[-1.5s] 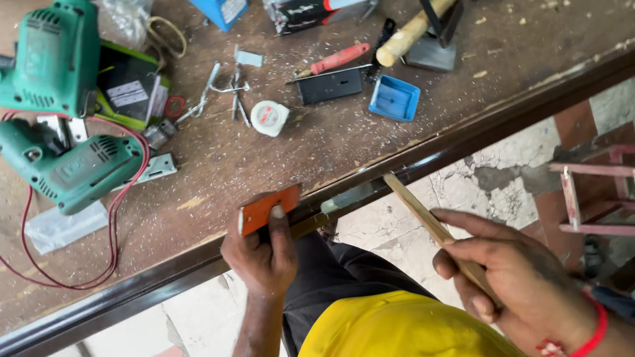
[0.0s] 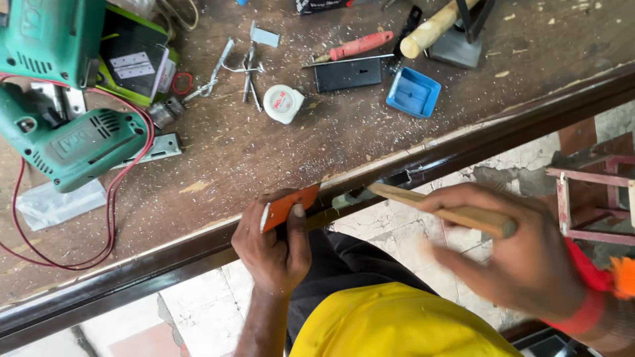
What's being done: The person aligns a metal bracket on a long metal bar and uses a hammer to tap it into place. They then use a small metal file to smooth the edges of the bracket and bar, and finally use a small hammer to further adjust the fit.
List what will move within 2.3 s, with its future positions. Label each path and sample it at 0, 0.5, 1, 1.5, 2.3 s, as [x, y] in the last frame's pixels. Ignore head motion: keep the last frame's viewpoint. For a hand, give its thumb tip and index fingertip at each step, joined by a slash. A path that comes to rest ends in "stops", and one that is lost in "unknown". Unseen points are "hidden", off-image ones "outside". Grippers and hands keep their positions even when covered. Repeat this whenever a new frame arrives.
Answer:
wooden stick tool: [442, 208] [451, 211] [441, 208] [421, 226] [417, 215]
flat orange plate: [291, 206] [283, 210] [283, 206] [285, 211] [279, 213]
right hand: [430, 249]/[426, 207] [453, 245]/[451, 244] [479, 249]/[450, 255] [418, 291]/[414, 285] [473, 253]/[453, 269]

